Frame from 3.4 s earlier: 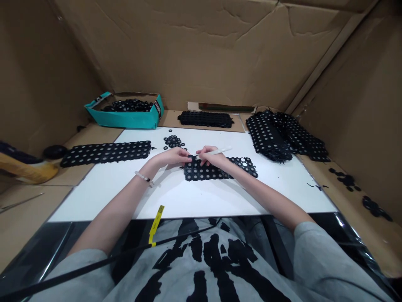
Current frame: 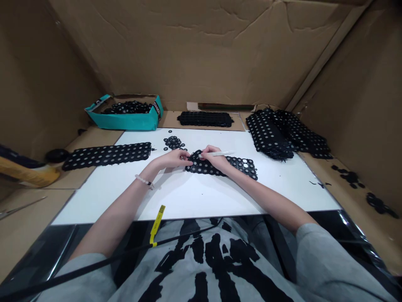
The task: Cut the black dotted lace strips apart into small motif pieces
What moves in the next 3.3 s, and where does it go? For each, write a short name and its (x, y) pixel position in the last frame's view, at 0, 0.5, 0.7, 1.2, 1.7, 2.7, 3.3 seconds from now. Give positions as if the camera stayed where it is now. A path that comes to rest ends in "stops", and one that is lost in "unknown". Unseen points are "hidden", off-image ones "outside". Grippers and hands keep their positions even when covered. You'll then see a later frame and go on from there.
white pen-shaped craft knife: (217, 154) (216, 155) (217, 155) (212, 160) (216, 152) (212, 158) (217, 155)

